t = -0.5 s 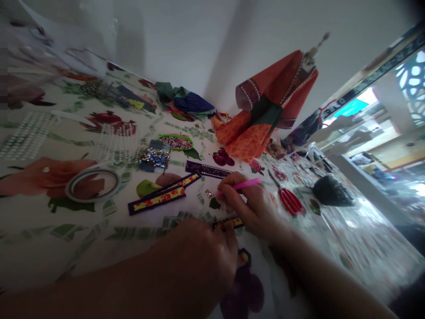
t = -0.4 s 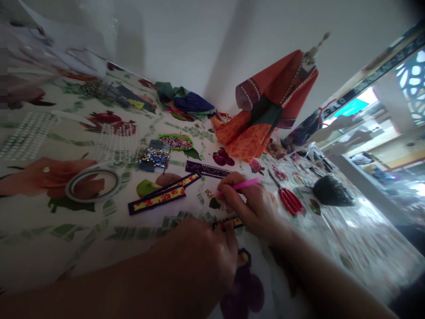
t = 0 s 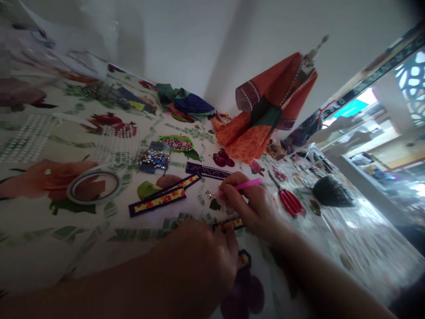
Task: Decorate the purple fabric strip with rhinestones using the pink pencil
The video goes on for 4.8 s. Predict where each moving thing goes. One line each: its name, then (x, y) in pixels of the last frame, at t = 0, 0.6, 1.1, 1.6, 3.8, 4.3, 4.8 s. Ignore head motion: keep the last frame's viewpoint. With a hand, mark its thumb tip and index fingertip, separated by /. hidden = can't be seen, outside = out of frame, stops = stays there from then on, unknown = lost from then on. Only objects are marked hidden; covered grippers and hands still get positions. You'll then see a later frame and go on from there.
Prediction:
pink pencil: (241, 187) (252, 178) (268, 185) (265, 189) (244, 191) stops
left hand: (226, 261)/(227, 242) (232, 255)/(229, 234) (227, 249)/(229, 229) (230, 254)/(230, 238) unknown
right hand: (224, 187)/(223, 197) (237, 175)/(234, 192) (262, 174)/(258, 190) (263, 180)/(259, 192) (225, 193)/(223, 200) stops

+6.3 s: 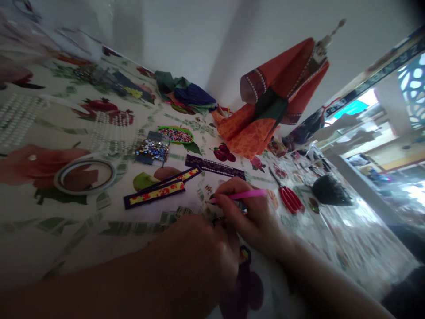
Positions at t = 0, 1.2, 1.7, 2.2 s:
pink pencil: (238, 196) (274, 211) (272, 215) (270, 215)
left hand: (223, 259)/(223, 265) (225, 261)/(230, 253) (222, 258)/(234, 237) unknown
right hand: (219, 199)/(217, 202) (254, 208)/(250, 214) (250, 213)/(246, 215) (248, 214)/(246, 216)

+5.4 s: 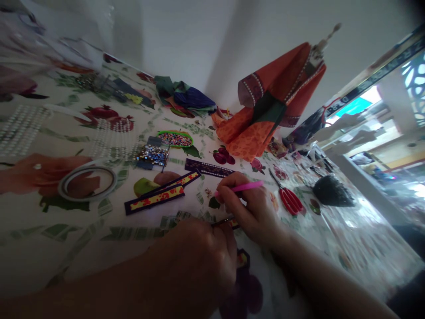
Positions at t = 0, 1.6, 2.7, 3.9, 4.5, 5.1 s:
pink pencil: (239, 188) (242, 186) (238, 190) (241, 187) (263, 178) (271, 218)
left hand: (234, 256)/(227, 235) (233, 255)/(227, 232) (232, 253)/(227, 235) (231, 253)/(228, 233) (226, 253)/(225, 236) (214, 256)/(230, 242)
right hand: (221, 189)/(219, 197) (224, 188)/(222, 198) (220, 191)/(219, 199) (221, 189)/(220, 198) (248, 175)/(244, 190) (248, 216)/(246, 221)

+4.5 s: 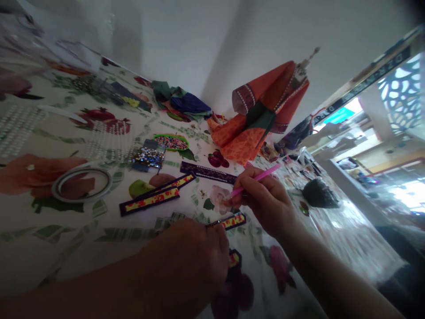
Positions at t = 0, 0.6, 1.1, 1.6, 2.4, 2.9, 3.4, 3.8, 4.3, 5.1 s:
pink pencil: (254, 181) (261, 218) (253, 220) (251, 218) (250, 219) (280, 218) (250, 218) (249, 217) (249, 220) (251, 217)
left hand: (219, 255)/(218, 237) (207, 257)/(223, 243) (216, 256)/(221, 246) (211, 257)/(218, 251) (211, 253)/(221, 244) (211, 252)/(222, 233) (208, 252)/(222, 246) (211, 251)/(220, 248) (210, 254)/(219, 251) (210, 253)/(220, 247)
right hand: (240, 177)/(237, 192) (240, 217)/(238, 222) (234, 221)/(229, 219) (232, 220)/(228, 219) (231, 219)/(227, 221) (248, 214)/(245, 216) (231, 218)/(228, 220) stops

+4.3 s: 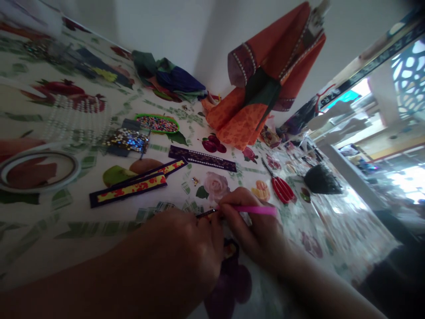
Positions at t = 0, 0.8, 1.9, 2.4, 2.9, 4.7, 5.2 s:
pink pencil: (247, 209) (248, 205) (259, 204) (257, 204) (255, 204) (251, 200) (260, 195)
left hand: (203, 245)/(214, 242) (202, 245)/(216, 237) (202, 246)/(217, 234) (208, 246)/(215, 231) (199, 245)/(216, 233) (205, 239)/(212, 227) (217, 245)/(208, 239)
right hand: (226, 208)/(221, 213) (227, 207)/(223, 210) (237, 206)/(234, 213) (234, 207)/(231, 213) (232, 207)/(230, 212) (235, 201)/(232, 209) (241, 194)/(240, 208)

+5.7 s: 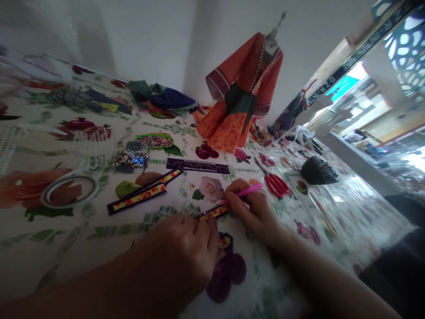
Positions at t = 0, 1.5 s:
pink pencil: (242, 193) (216, 183)
left hand: (208, 239)/(213, 223) (220, 251)/(203, 260)
right hand: (227, 194)/(227, 204) (199, 187)/(197, 192)

